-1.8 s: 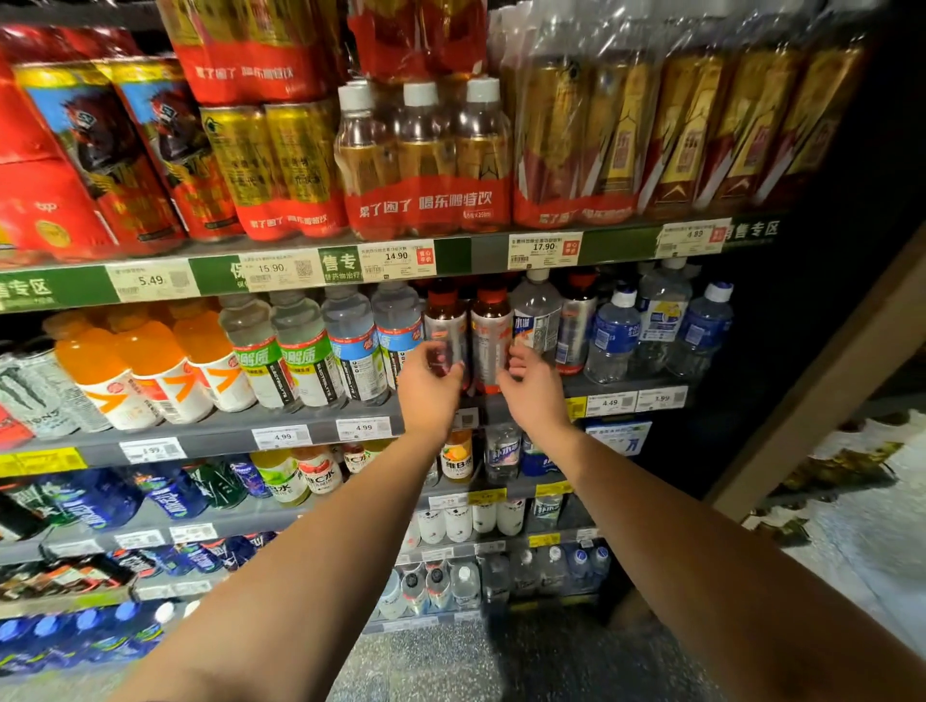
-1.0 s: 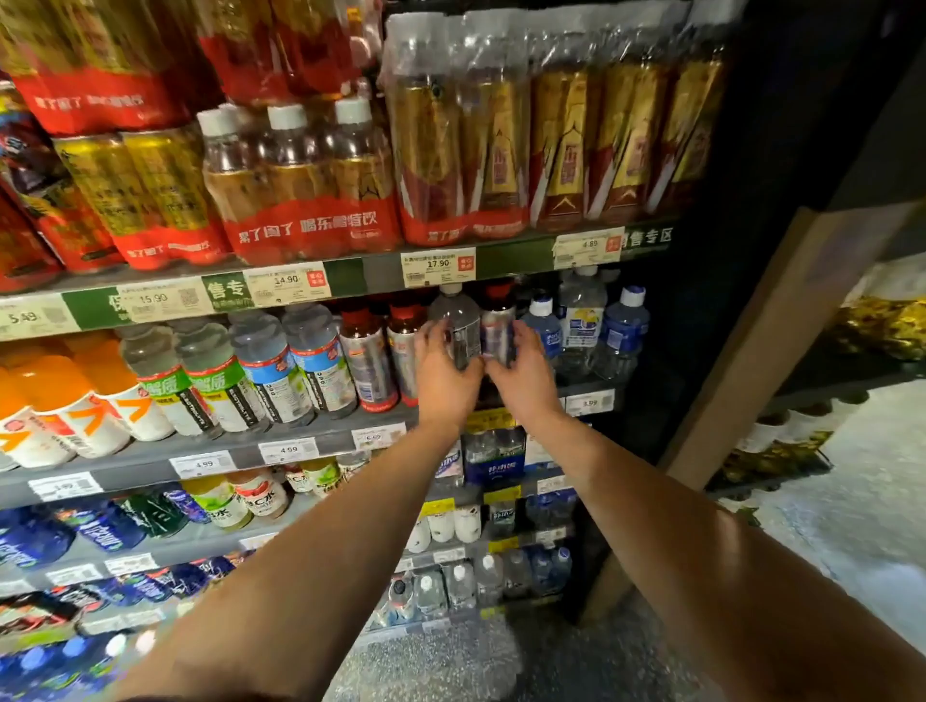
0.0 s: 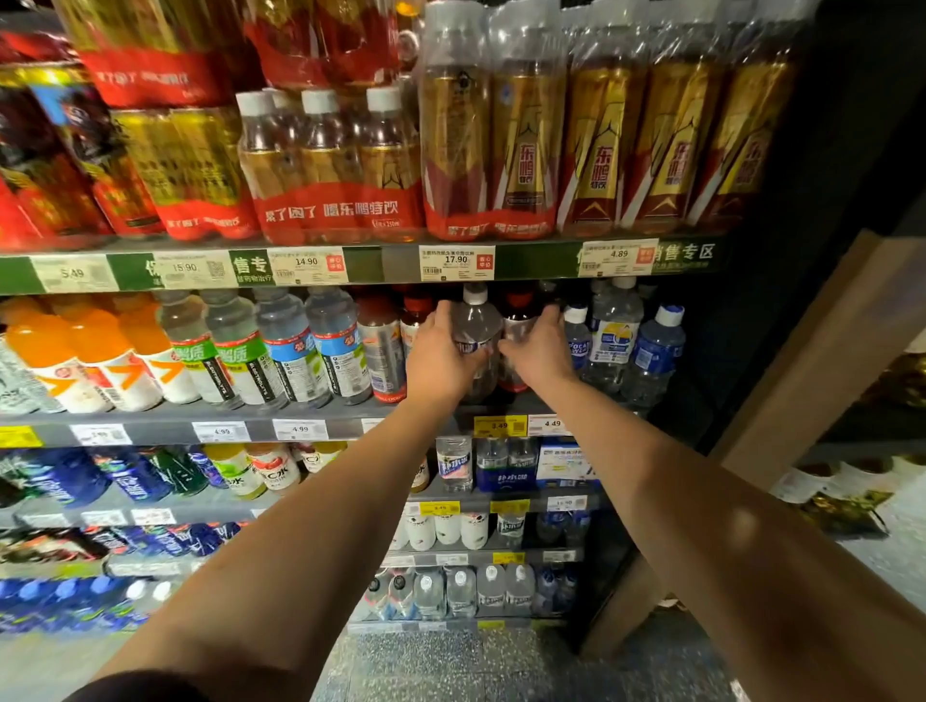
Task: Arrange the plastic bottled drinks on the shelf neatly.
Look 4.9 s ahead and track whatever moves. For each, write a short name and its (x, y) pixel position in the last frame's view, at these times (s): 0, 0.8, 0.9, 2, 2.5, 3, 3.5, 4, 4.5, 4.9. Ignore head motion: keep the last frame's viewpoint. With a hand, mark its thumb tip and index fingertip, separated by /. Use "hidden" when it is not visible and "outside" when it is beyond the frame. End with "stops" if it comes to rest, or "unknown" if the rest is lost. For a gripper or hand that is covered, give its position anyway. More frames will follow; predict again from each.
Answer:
clear white-capped bottle with blue and white label: (476, 336) (457, 359) (450, 358) (419, 368) (507, 343) (518, 337) (511, 339) (517, 328) stops
red-capped bottle with silver label: (518, 336) (515, 352) (514, 351) (464, 341) stops
small clear bottle with dark blue label: (576, 342) (576, 342) (576, 342) (576, 342) (562, 348) (561, 351) (557, 352) (557, 349) (562, 353) (565, 354)
left hand: (490, 349)/(459, 313) (484, 367)/(438, 326) (476, 365)/(429, 328) (445, 366)/(398, 334) (534, 342)/(481, 314) (545, 338)/(497, 321) (530, 358)/(485, 334) (576, 357)/(546, 334) (585, 363)/(544, 319) (588, 368)/(551, 332)
right hand: (499, 342)/(535, 314) (495, 359)/(530, 329) (493, 357)/(528, 331) (483, 378)/(492, 356) (546, 369)/(541, 365) (558, 365)/(571, 365) (560, 369)/(582, 353) (589, 349)/(638, 322) (596, 348)/(643, 305) (592, 339)/(632, 310)

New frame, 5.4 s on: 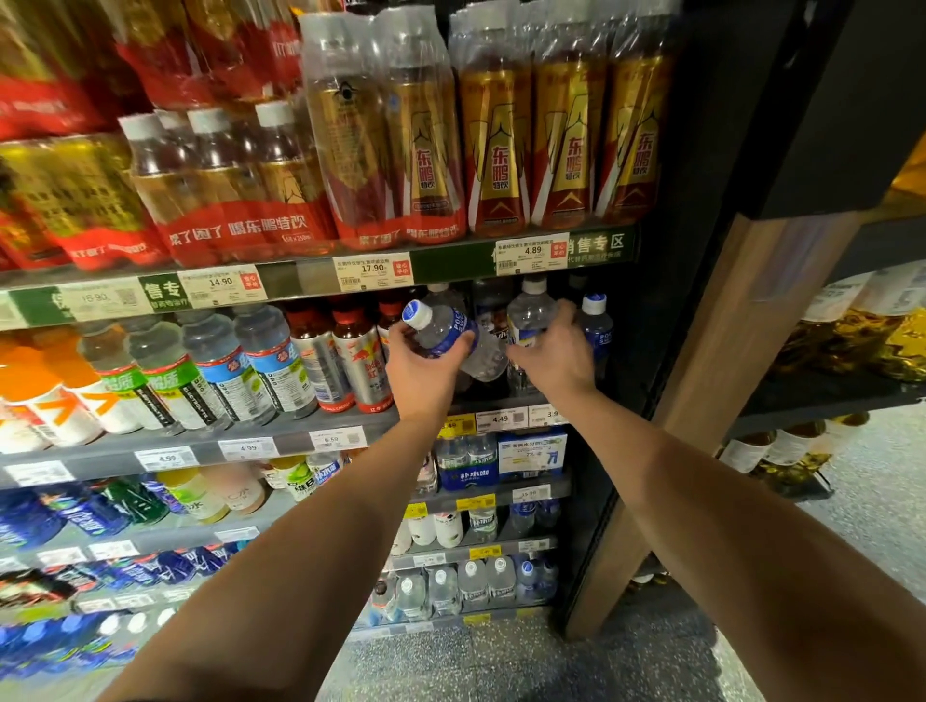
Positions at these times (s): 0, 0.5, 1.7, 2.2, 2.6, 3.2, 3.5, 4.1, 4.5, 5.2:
small clear bottle with dark blue label: (453, 339) (437, 354) (548, 340) (542, 342) (541, 341) (541, 341) (541, 341) (541, 341) (541, 341) hidden
clear white-capped bottle with blue and yellow label: (531, 333) (494, 331) (492, 337) (492, 337) (492, 337) (492, 337) (492, 337) (492, 337) (492, 337) hidden
left hand: (472, 334)/(426, 320) (450, 350)/(403, 327) (578, 343)/(538, 326) (567, 353)/(529, 330) (541, 363)/(517, 345) (441, 439)/(423, 432) (373, 535)/(352, 515) (332, 574)/(309, 548) (361, 536)/(338, 517) (380, 497)/(355, 465)
right hand: (505, 346)/(557, 310) (473, 348)/(505, 346) (577, 373)/(570, 357) (572, 366)/(562, 351) (564, 369)/(555, 355) (515, 427)/(519, 417) (446, 508)/(459, 491) (365, 533)/(401, 510) (377, 512)/(412, 487) (389, 472)/(431, 442)

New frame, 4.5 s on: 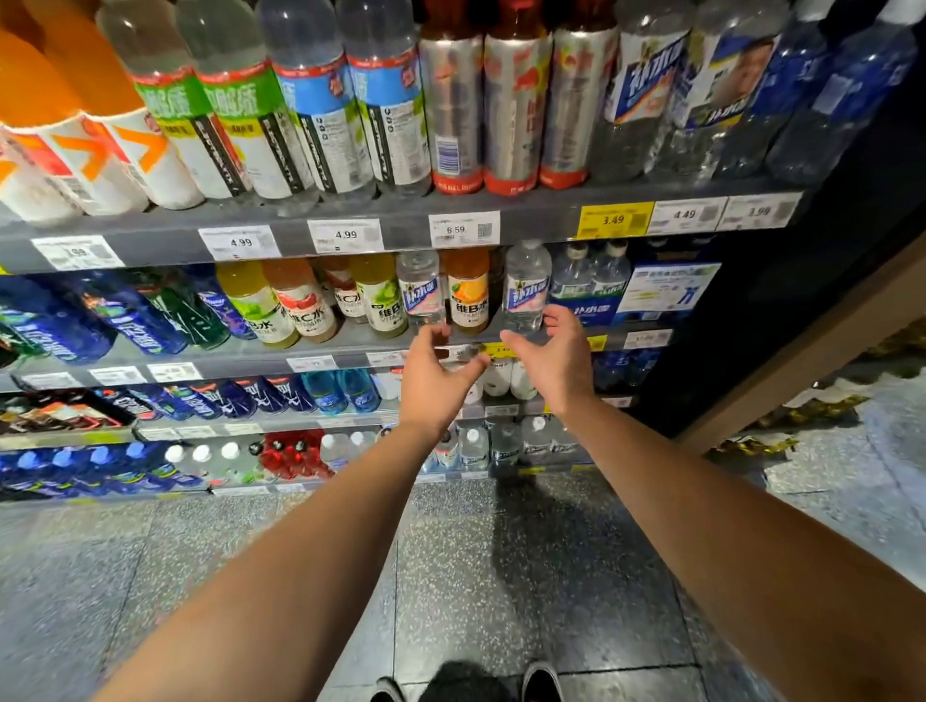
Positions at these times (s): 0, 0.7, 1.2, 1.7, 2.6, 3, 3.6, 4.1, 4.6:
orange vitamin drink bottle: (467, 290) (467, 290) (473, 280) (464, 294) (435, 298) (381, 309) (340, 318) (406, 297) (430, 288)
clear bottle with pink and blue label: (421, 291) (421, 291) (421, 291) (421, 291) (423, 283) (424, 280) (439, 289) (479, 284) (484, 285)
left hand: (490, 354)/(455, 333) (489, 324)/(454, 288) (495, 288)/(460, 283) (492, 298)/(454, 284) (466, 303)/(429, 290) (416, 313)/(377, 299) (382, 323)/(343, 302) (441, 296)/(409, 286) (451, 296)/(424, 289)
right hand: (505, 330)/(541, 307) (501, 295)/(551, 264) (512, 285)/(562, 261) (517, 297)/(567, 271) (500, 279)/(549, 267) (418, 300)/(446, 284) (411, 293)/(452, 284) (445, 298)/(501, 280) (479, 309)/(505, 280)

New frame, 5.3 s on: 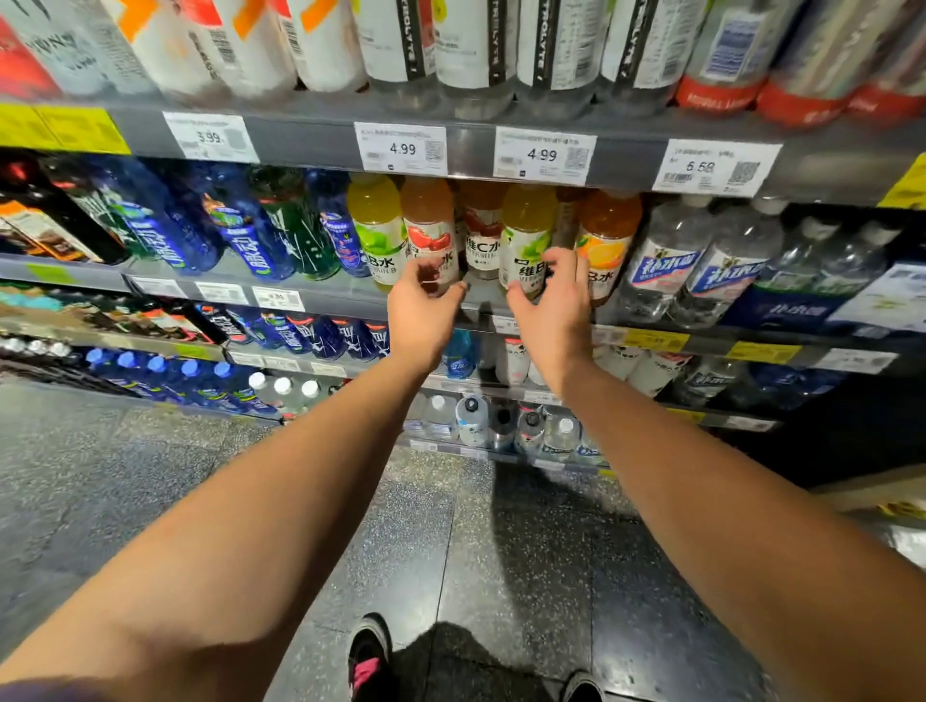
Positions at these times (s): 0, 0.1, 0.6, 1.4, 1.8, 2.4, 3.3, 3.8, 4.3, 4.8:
yellow lime vitamin drink bottle: (527, 240) (527, 240) (528, 242) (555, 258) (570, 260) (589, 281) (472, 235) (469, 219) stops
peach-colored vitamin drink bottle: (483, 232) (483, 232) (483, 228) (497, 211) (487, 241) (554, 240) (553, 229) stops
peach-colored vitamin drink bottle: (430, 232) (430, 232) (430, 232) (430, 232) (430, 232) (430, 232) (430, 232) (432, 230) (452, 240) (514, 260)
left hand: (462, 283)/(441, 268) (459, 281)/(437, 261) (491, 263)/(469, 238) (516, 221)/(503, 223) (521, 245)/(483, 232) (562, 275)/(535, 249) (393, 240)/(354, 220) (398, 238)/(358, 226) (409, 253)/(379, 229) (472, 257)/(458, 240)
right hand: (514, 279)/(544, 255) (495, 276)/(536, 248) (506, 261)/(563, 237) (518, 271)/(588, 248) (529, 270)/(587, 256) (548, 293)/(613, 278) (456, 246)/(506, 239) (396, 248)/(441, 242) (414, 258)/(463, 236) (470, 276)/(531, 257)

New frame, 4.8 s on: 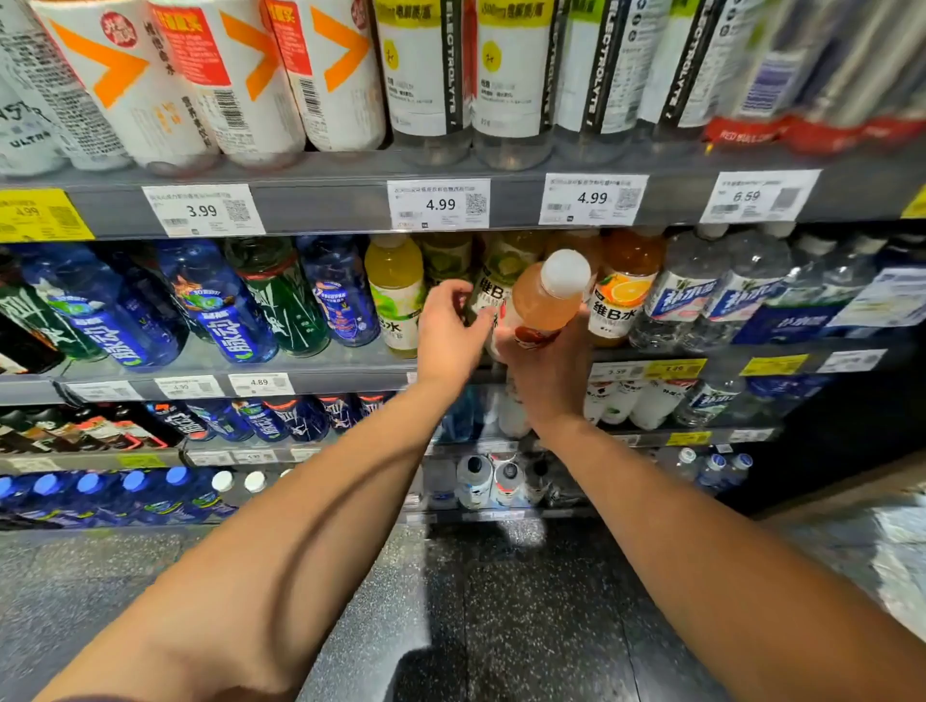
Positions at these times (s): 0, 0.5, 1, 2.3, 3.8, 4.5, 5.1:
yellow lime vitamin drink bottle: (503, 269) (521, 269) (458, 292) stops
peach-colored vitamin drink bottle: (538, 307) (579, 309) (531, 293) (512, 298) stops
blue Mizone bottle: (220, 302) (220, 302) (220, 302) (220, 302) (152, 304) (49, 334) (64, 321)
dark green sports drink bottle: hidden hidden hidden hidden (203, 279) (165, 294) (185, 298)
left hand: (491, 309)/(472, 294) (532, 290)/(497, 316) (495, 314)/(449, 309) (391, 352)/(372, 348) (183, 303)/(136, 296) (72, 344)/(36, 330) (93, 331)/(61, 310)
right hand: (499, 329)/(558, 302) (543, 334)/(591, 301) (495, 318)/(546, 291) (441, 345)/(453, 330) (226, 310)/(250, 295) (150, 283)/(186, 312) (168, 304)/(220, 293)

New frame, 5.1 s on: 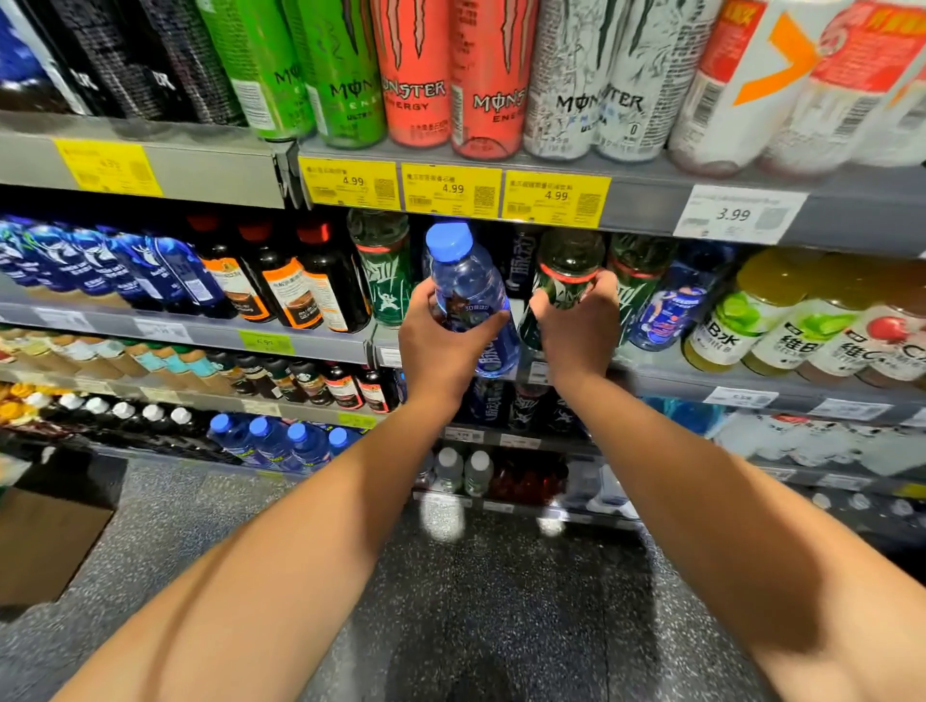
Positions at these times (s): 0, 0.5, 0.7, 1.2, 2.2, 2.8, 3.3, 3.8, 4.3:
blue Mizone bottle: (470, 297) (521, 278) (524, 275) (517, 278) (514, 271) stops
dark green sports drink bottle: (561, 287) (582, 289) stops
blue bottle with purple label: (676, 300) (676, 300) (676, 300) (676, 300) (687, 287) (691, 303) (591, 350) (489, 338) (522, 327)
dark green sports drink bottle: (383, 269) (383, 269) (383, 269) (383, 269) (383, 269) (383, 269) (383, 269) (383, 269) (399, 257)
left hand: (506, 311)/(458, 284) (550, 288)/(489, 266) (554, 280)/(493, 264) (536, 298)/(487, 274) (594, 310)/(559, 280) (576, 311)/(540, 286) (474, 324)/(428, 301) (418, 299)/(363, 276) (415, 258)/(377, 260)
right hand: (538, 290)/(579, 284) (558, 293)/(598, 290) (559, 294)/(607, 289) (554, 305)/(591, 304) (658, 299)/(710, 295) (669, 324)/(720, 297) (563, 374)/(626, 321) (444, 350)/(499, 309) (482, 333)/(531, 295)

